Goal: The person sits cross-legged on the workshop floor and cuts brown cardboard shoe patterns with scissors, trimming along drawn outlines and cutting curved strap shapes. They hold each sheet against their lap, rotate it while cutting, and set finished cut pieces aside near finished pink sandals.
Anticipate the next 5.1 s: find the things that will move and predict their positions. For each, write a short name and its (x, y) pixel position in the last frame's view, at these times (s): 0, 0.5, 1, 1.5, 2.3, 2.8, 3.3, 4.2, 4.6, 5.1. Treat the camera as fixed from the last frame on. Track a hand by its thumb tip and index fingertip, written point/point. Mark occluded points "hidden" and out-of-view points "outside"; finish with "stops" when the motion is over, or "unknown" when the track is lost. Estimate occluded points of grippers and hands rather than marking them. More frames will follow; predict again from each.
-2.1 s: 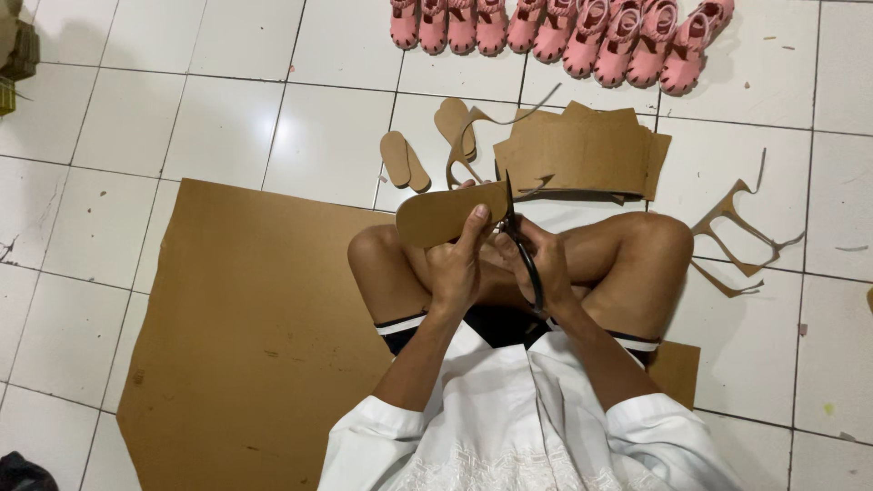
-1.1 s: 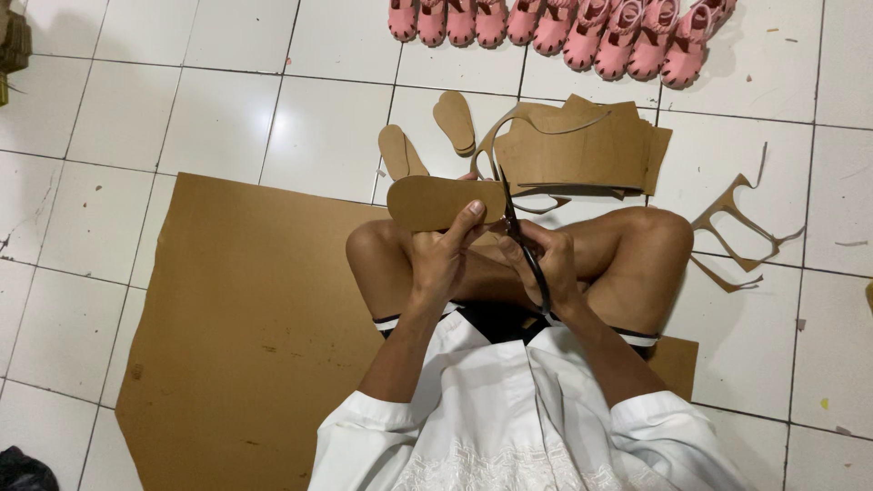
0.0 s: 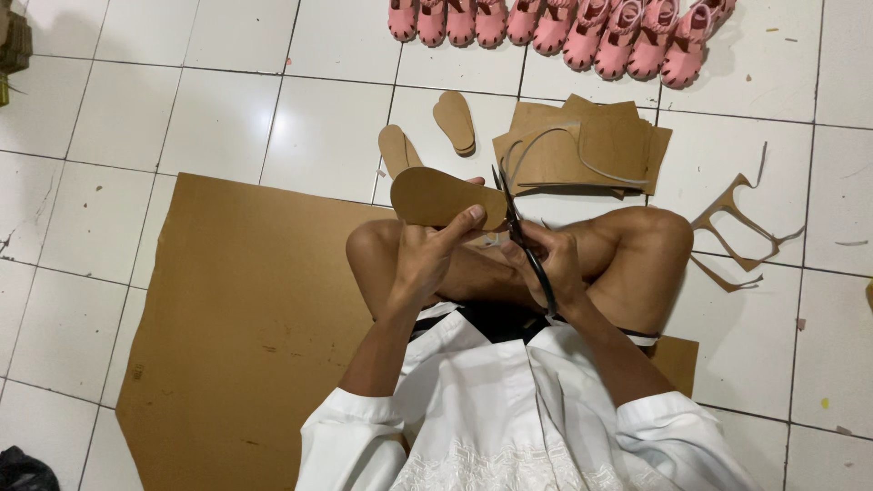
black scissors: (516, 226) (516, 229) (516, 232) (514, 236) (518, 242) (535, 235) (538, 245) (530, 252) stops
brown cardboard sole cutout: (446, 199) (445, 192) (445, 187) (443, 182) (444, 180) (442, 179) (434, 210) stops
cardboard offcut frame with holes: (535, 140) (546, 145) (545, 154) (536, 155) (512, 149) (513, 188) stops
left hand: (477, 207)/(474, 188) (476, 207)/(474, 187) (477, 206)/(474, 184) (474, 205)/(470, 195) (475, 209)/(471, 198) (470, 204)/(466, 196) (465, 216)/(470, 209) (473, 226)/(473, 219) stops
right hand: (501, 243)/(504, 237) (501, 248)/(501, 233) (502, 252)/(506, 241) (501, 254)/(502, 248) (504, 257)/(509, 257) (521, 247)/(519, 249) (515, 269)/(524, 230) (517, 281)/(520, 255) (518, 281)/(513, 253) (521, 285)/(520, 262)

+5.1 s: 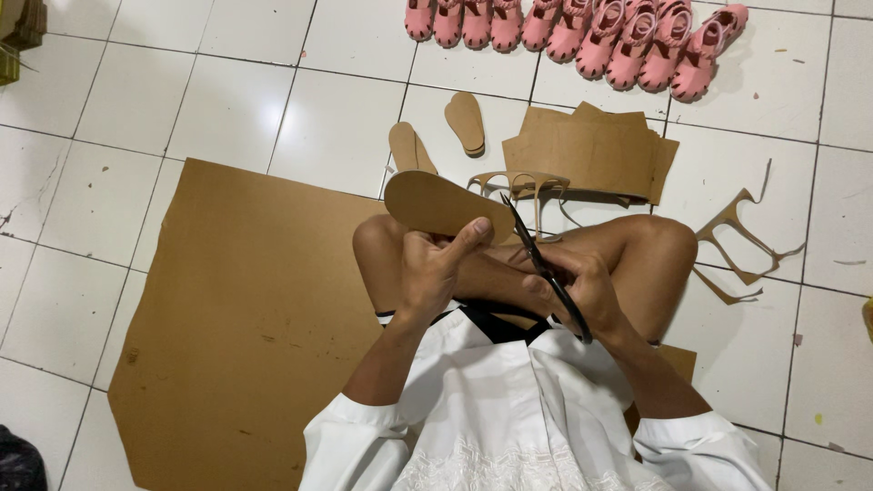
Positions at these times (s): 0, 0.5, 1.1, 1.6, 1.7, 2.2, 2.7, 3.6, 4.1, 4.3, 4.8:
black scissors: (535, 254) (537, 259) (545, 257) (546, 265) (545, 266) (542, 255) (540, 263) (553, 250) (553, 253) (551, 245) (544, 262)
brown cardboard sole cutout: (446, 207) (444, 204) (441, 203) (437, 224) (437, 225) (443, 228) (443, 230) (492, 257) (480, 221) (474, 217) (390, 182)
left hand: (481, 225)/(482, 218) (480, 225)/(476, 216) (474, 226)/(469, 224) (480, 245)/(466, 226) (479, 247)/(466, 227) (468, 231)/(467, 217) (470, 232)/(460, 227) (464, 230)/(455, 203) (484, 261)/(488, 260) (452, 245)/(441, 215) (391, 185)/(388, 166)
right hand: (527, 284)/(525, 262) (530, 290)/(522, 267) (527, 279)/(536, 259) (530, 299)/(542, 248) (531, 302)/(542, 253) (518, 282)/(538, 239) (516, 294)/(535, 243) (509, 278)/(518, 254) (522, 272)/(518, 236) (506, 267)/(517, 236) (510, 277)/(518, 261)

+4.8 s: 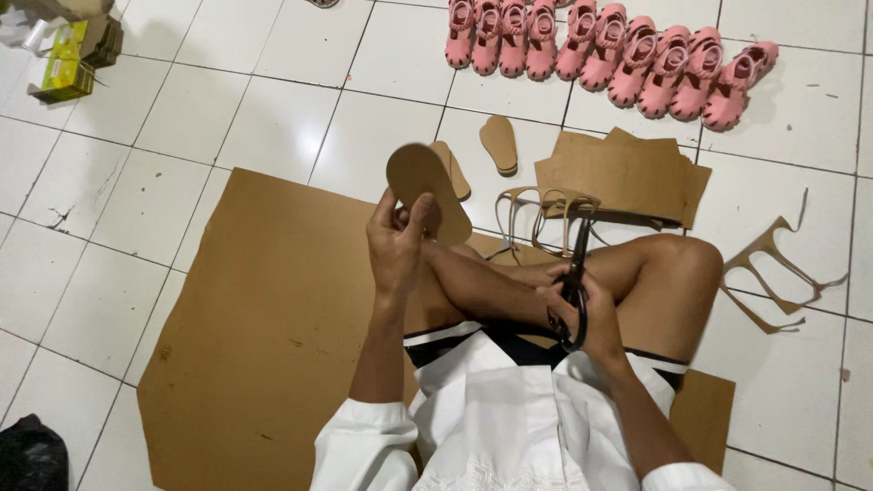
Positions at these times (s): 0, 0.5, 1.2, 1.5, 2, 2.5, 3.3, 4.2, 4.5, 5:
black scissors: (574, 278) (591, 301) (572, 297) (558, 297) (591, 291) (576, 286) (655, 201) (640, 206) (679, 214) (582, 270)
brown cardboard sole cutout: (428, 192) (458, 180) stops
cardboard offcut frame with holes: (547, 207) (547, 207) (572, 187) (772, 232) (753, 304) stops
rectangular brown cardboard sheet: (617, 180) (617, 180) (617, 180) (617, 180) (617, 177) (625, 182) (548, 187) (557, 178) (585, 187) (549, 106)
left hand: (432, 193)/(428, 176) (475, 167)/(458, 151) (558, 187)/(569, 181) (717, 203)/(725, 191) (607, 179)/(560, 156) (605, 163)/(582, 160) (502, 180)/(499, 169) (506, 202)/(499, 197) (524, 211)/(516, 195) (502, 148)/(483, 114)
right hand: (539, 292)/(548, 276) (559, 292)/(568, 286) (543, 271)/(548, 273) (535, 276)/(540, 283) (583, 259)/(564, 272) (563, 260)/(550, 270) (619, 189)/(627, 180) (611, 198)/(641, 190) (642, 207)/(676, 198) (564, 257)/(550, 255)

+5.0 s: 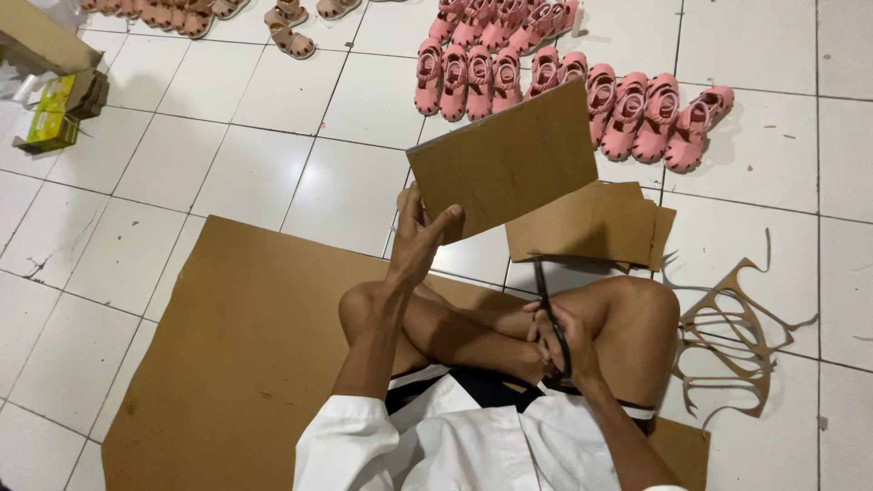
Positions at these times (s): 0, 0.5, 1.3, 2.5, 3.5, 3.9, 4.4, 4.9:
black scissors: (550, 316) (521, 289) (523, 300) (526, 302) (541, 319) (549, 326) (551, 332) (548, 337)
rectangular brown cardboard sheet: (503, 160) (523, 181) (522, 197) (550, 222) (552, 222) (559, 228) (554, 233) (554, 236)
left hand: (459, 201)/(442, 166) (470, 225)/(462, 208) (472, 228)/(469, 216) (475, 237)/(472, 214) (486, 246)/(485, 227) (486, 238)/(482, 225) (487, 246)/(483, 234) (483, 234)/(484, 222)
right hand: (530, 304)/(518, 300) (503, 292)/(501, 266) (509, 304)/(510, 291) (508, 305)/(508, 291) (522, 308)/(519, 295) (524, 308)/(511, 289) (527, 314)/(517, 295) (526, 314)/(514, 288)

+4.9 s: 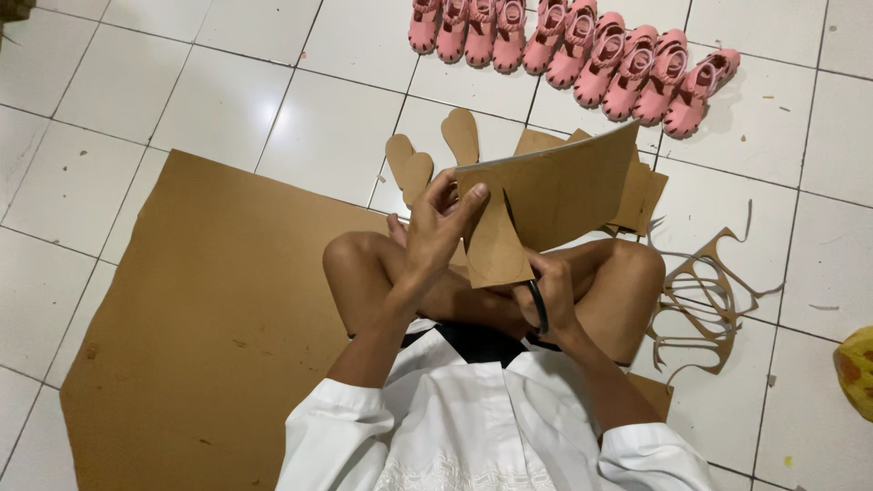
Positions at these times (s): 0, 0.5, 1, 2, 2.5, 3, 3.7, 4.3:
black scissors: (536, 296) (543, 311) (546, 313) (528, 251) (527, 251) (529, 252) (516, 225) (514, 214)
rectangular brown cardboard sheet: (554, 194) (570, 196) (578, 195) (579, 213) (583, 228) (586, 239) (587, 181) (587, 181)
narrow cardboard piece with sole outline: hidden hidden hidden (502, 266) (495, 265) (487, 265) (460, 209) (452, 213)
left hand: (482, 187)/(482, 175) (494, 205)/(492, 189) (500, 214)/(496, 208) (504, 227)/(499, 222) (504, 226)/(501, 224) (506, 225)/(507, 220) (504, 218)/(462, 161) (487, 202)/(475, 168)
right hand: (517, 273)/(505, 246) (506, 263)/(503, 253) (504, 260)/(506, 247) (511, 257)/(509, 253) (517, 260)/(517, 253) (518, 263)/(521, 253) (496, 232)/(502, 229) (498, 226)/(503, 235)

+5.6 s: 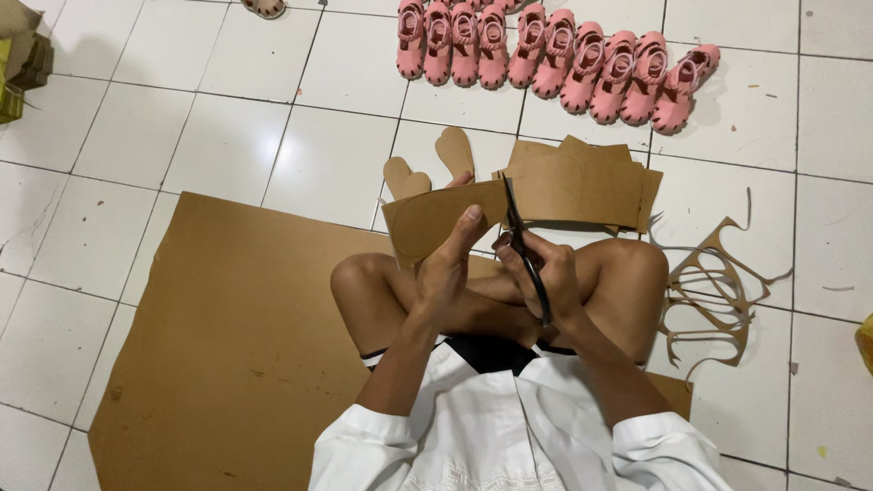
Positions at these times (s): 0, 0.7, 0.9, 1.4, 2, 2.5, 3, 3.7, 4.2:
black scissors: (518, 239) (518, 239) (518, 240) (516, 240) (511, 233) (512, 239) (513, 244) (516, 253) (514, 256)
narrow cardboard piece with sole outline: (443, 220) (445, 225) (444, 224) (441, 196) (439, 192) (439, 185) (442, 180) (445, 179) (462, 194)
left hand: (473, 211)/(469, 178) (474, 219)/(474, 193) (474, 217)/(475, 192) (469, 207)/(467, 212) (472, 209)/(469, 203) (471, 208)/(461, 201) (474, 208)/(472, 207) (474, 213)/(475, 206) (474, 214)/(469, 201)
right hand: (498, 247)/(501, 248) (499, 248)/(502, 245) (500, 250)/(501, 242) (500, 245)/(498, 246) (496, 246)/(500, 252) (499, 252)/(495, 242) (499, 257)/(498, 250) (499, 265)/(505, 263) (496, 266)/(504, 266)

